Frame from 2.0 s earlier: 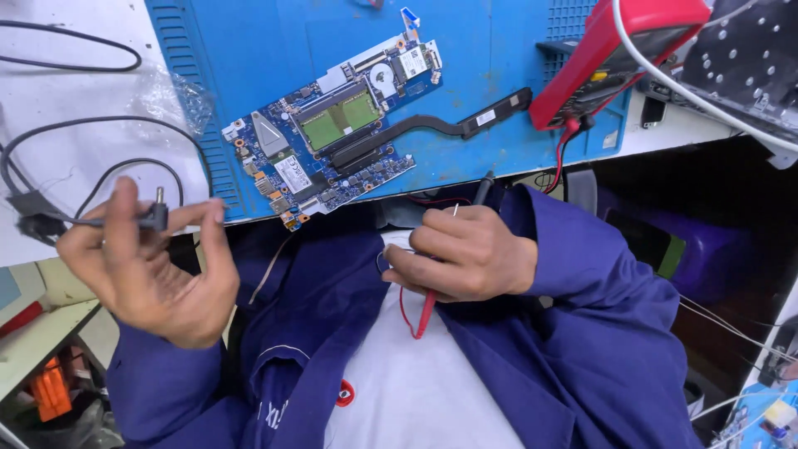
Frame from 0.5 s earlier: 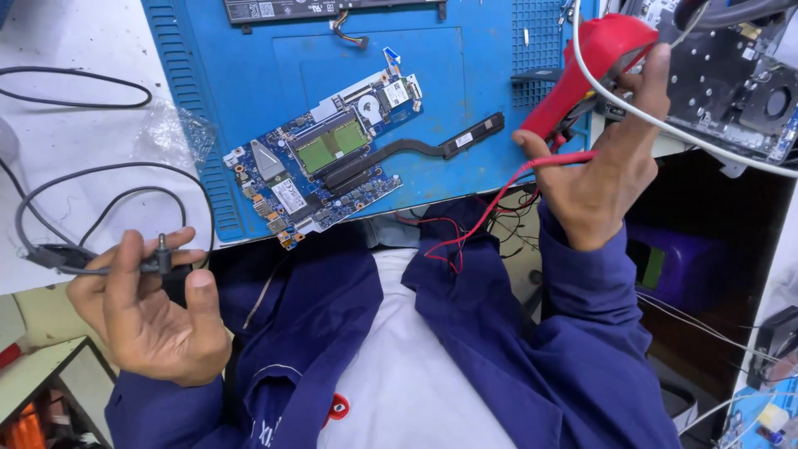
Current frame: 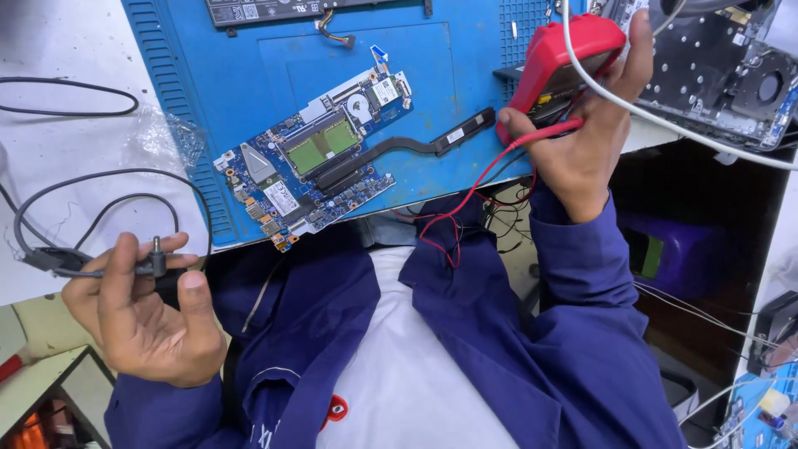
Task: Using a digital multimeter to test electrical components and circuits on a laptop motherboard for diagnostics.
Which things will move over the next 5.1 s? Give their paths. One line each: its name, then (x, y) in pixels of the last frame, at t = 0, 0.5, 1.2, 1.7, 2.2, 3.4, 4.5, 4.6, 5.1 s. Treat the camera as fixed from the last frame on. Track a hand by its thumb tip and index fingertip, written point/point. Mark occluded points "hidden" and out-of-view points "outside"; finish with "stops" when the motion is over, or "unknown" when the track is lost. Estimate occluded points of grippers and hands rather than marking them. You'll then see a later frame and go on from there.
blue laptop motherboard: (322, 155) (322, 155) (322, 155) (322, 155) (322, 155) (322, 155) (322, 159) (327, 158) (342, 156)
red digital multimeter: (559, 72) (598, 71) (579, 56) (605, 69) (529, 131) stops
black charger cable with barrel plug: (155, 263) (144, 259) (153, 258) (155, 256) (162, 259) (162, 254) (200, 255) (206, 255) (210, 251)
red multimeter probe: (549, 132) (578, 121) (462, 128) (556, 131) (485, 131) (498, 55) (416, 206) (413, 196) (420, 188)
left hand: (187, 271)/(129, 240) (175, 264)/(118, 232) (181, 265)/(128, 235) (181, 263)/(134, 230) (186, 267)/(142, 235) (185, 269)/(151, 228) (217, 258)/(199, 244) (227, 256)/(204, 248) (220, 249)/(204, 243)
right hand: (499, 108)/(627, 22) (541, 92)/(661, 32) (481, 68)/(492, 70) (560, 71)/(557, 61) (542, 88)/(501, 68) (545, 17)/(542, 25) (396, 169)/(401, 122) (397, 163)/(416, 128) (410, 144)/(433, 135)

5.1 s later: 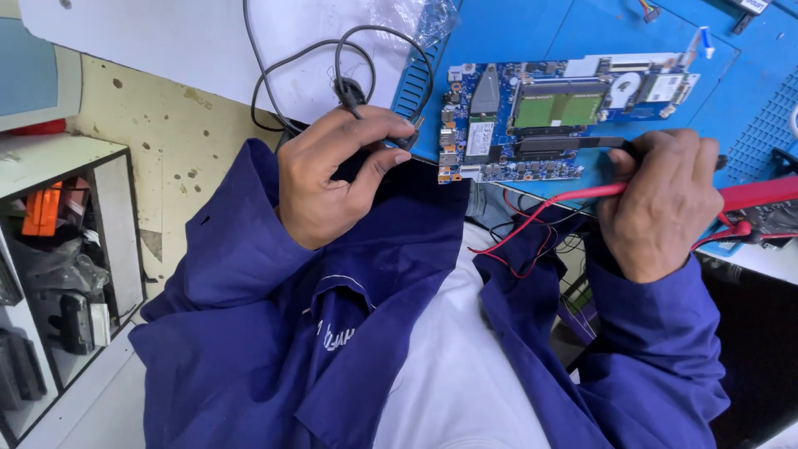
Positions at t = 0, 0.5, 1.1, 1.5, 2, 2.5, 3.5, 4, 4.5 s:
blue laptop motherboard: (552, 118) (592, 106) (592, 99) (588, 98) (580, 105) (571, 114) (571, 122) (602, 113) (574, 104)
black charger cable with barrel plug: (401, 140) (417, 150) (438, 166) (436, 163) (436, 174) (440, 185) (438, 199) (453, 178) (442, 133)
red multimeter probe: (594, 192) (629, 196) (625, 192) (623, 193) (618, 196) (609, 200) (618, 206) (638, 207) (614, 189)
left hand: (406, 142)/(406, 129) (424, 158)/(429, 145) (440, 175)/(437, 156) (439, 172)/(437, 152) (442, 179)/(438, 160) (444, 191)/(441, 173) (443, 201)/(442, 186) (447, 211)/(424, 119) (458, 178)/(447, 129)
right hand: (624, 146)/(643, 149) (653, 145)/(672, 143) (646, 146)/(665, 140) (646, 143)/(664, 142) (638, 148)/(656, 145) (630, 151)/(648, 149) (637, 158)/(656, 162) (657, 161)/(674, 162) (632, 140)/(652, 151)

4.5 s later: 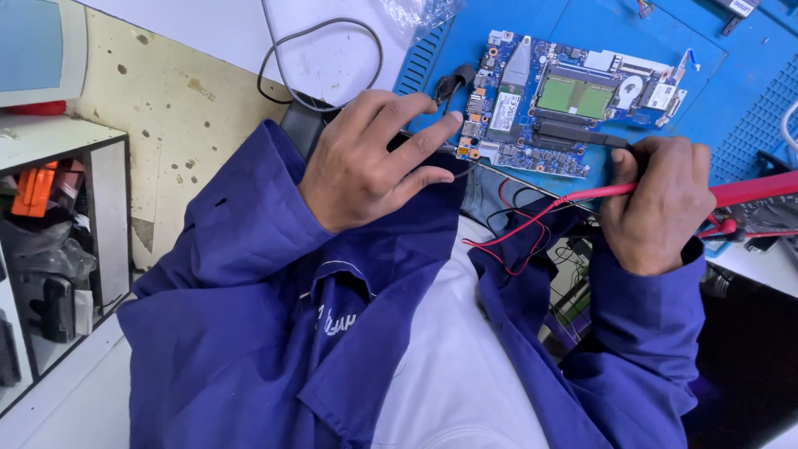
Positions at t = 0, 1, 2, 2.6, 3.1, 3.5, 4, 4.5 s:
blue laptop motherboard: (570, 107) (591, 117) (585, 124) (566, 111) (562, 107) (563, 97) stops
black charger cable with barrel plug: (445, 125) (458, 148) (458, 165) (451, 133) (437, 129) stops
red multimeter probe: (605, 192) (628, 207) (629, 210) (606, 197) (598, 194) (639, 321) (524, 334) (493, 333)
black multimeter probe: hidden hidden hidden hidden hidden hidden (517, 276) (595, 301)
left hand: (459, 170)/(450, 120) (477, 115)/(487, 77) (462, 124)/(475, 88) (458, 90)/(475, 54) (469, 148)/(459, 105) (482, 174)/(469, 111) (537, 316)/(548, 330) (518, 324)/(521, 302)
right hand: (623, 146)/(641, 158) (644, 157)/(660, 163) (637, 164)/(652, 167) (620, 149)/(639, 157) (620, 154)/(638, 148) (635, 265)/(621, 223) (509, 271)/(509, 264) (566, 274)/(556, 253)

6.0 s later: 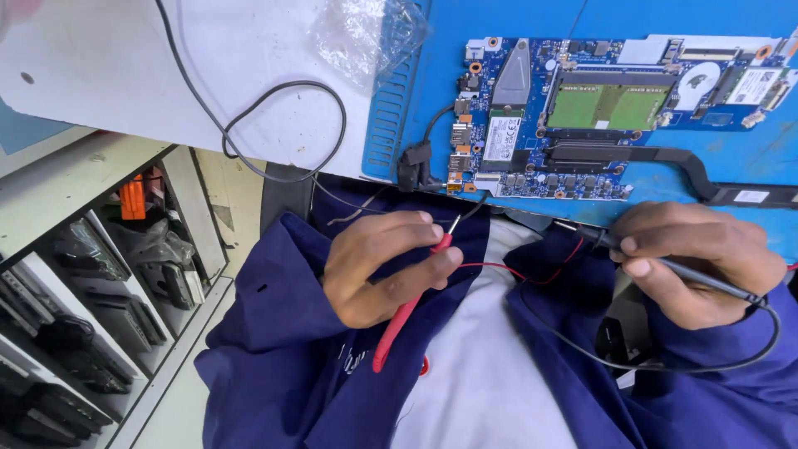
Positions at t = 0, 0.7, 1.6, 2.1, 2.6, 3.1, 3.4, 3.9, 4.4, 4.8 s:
red multimeter probe: (409, 303) (428, 280) (431, 280) (434, 275) (434, 275) (433, 266) stops
black multimeter probe: (667, 264) (666, 260) (666, 260) (673, 258) (660, 258) (631, 263) (627, 262) (631, 257) (620, 257) (622, 262)
left hand: (450, 267)/(454, 253) (463, 231)/(460, 220) (462, 221)/(463, 214) (461, 217)/(466, 212) (462, 207)/(467, 208) (466, 210)/(464, 205) (464, 209)/(466, 204) (466, 210)/(468, 203) (471, 210)/(468, 201) (465, 206)/(467, 202)
right hand: (627, 263)/(629, 246) (623, 260)/(622, 245) (624, 257)/(621, 240) (627, 255)/(625, 240) (632, 265)/(635, 240) (585, 248)/(593, 235) (596, 262)/(598, 247) (600, 258)/(598, 239) (588, 253)/(583, 241) (596, 254)/(586, 242)

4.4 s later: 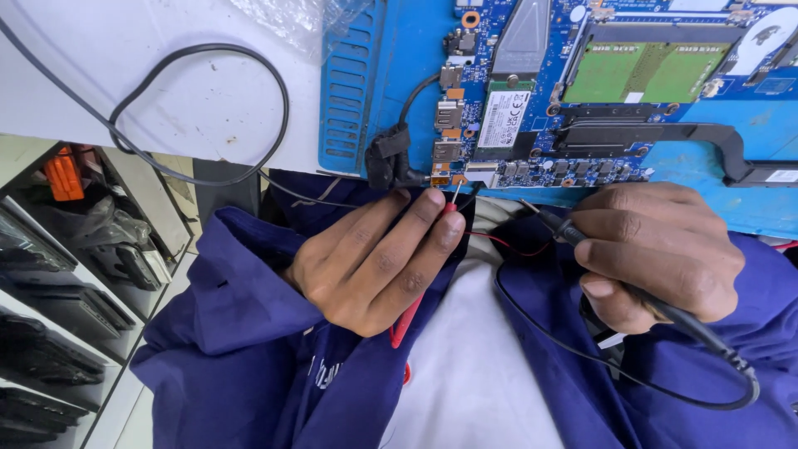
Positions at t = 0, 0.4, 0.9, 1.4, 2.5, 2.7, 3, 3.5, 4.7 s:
blue laptop motherboard: (630, 89) (630, 89) (624, 82) (644, 108) (717, 376) (702, 369) (690, 386) outside (587, 442)
black charger cable with barrel plug: (399, 173) (399, 173) (399, 173) (411, 171) (471, 243) (472, 229) (436, 216) hidden (396, 68)
red multimeter probe: (419, 289) (415, 296) (377, 310) (329, 290) outside outside outside outside outside
black multimeter probe: (631, 282) (634, 290) (790, 149) outside outside outside outside outside (744, 386)
left hand: (457, 221)/(455, 219) (451, 217)/(455, 221) (414, 295)/(434, 292) (390, 274)/(385, 258) (478, 448)/outside (474, 420)/outside outside outside outside
right hand: (595, 279)/(586, 256) (606, 283)/(590, 260) (695, 166)/(757, 115) (741, 189)/(777, 177) outside (794, 304)/outside (761, 325)/outside outside (714, 343)/(720, 367)

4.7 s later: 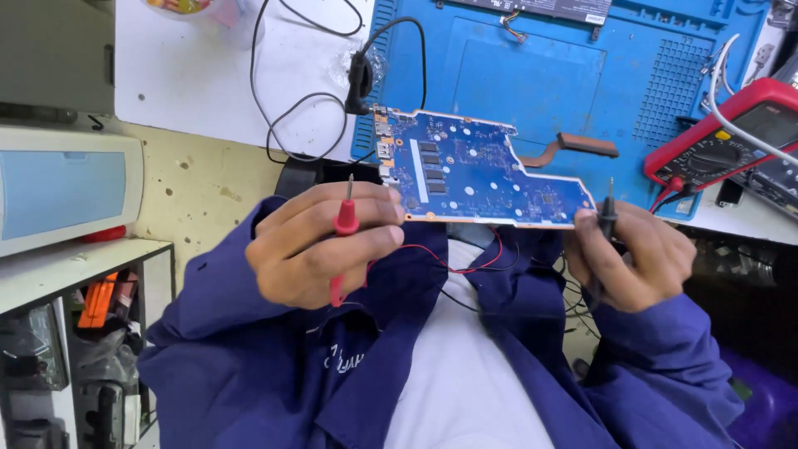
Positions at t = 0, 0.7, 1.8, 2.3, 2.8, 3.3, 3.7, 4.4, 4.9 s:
blue laptop motherboard: (474, 171) (476, 142) (463, 108) (470, 123) (473, 132) (475, 145) (475, 145) (474, 153) (474, 153)
red multimeter probe: (344, 231) (395, 202) (356, 150) (367, 105) (354, 109) (358, 123) (356, 116) (350, 113) (349, 120)
black multimeter probe: (606, 231) (571, 194) (580, 157) (531, 115) (524, 124) (526, 125) (524, 120) (618, 151) (575, 173)
left hand: (388, 228)/(394, 233) (412, 205)/(419, 199) (377, 146)/(389, 123) (385, 91)/(393, 70) (377, 109)/(380, 81) (375, 123)/(386, 97) (377, 116)/(383, 88) (379, 116)/(372, 87) (376, 120)/(373, 92)
right hand: (581, 215)/(581, 215) (549, 192)/(550, 185) (555, 186)/(547, 149) (501, 154)/(508, 114) (485, 193)/(499, 113) (486, 197)/(503, 117) (486, 192)/(503, 108) (547, 226)/(594, 139) (530, 227)/(548, 157)

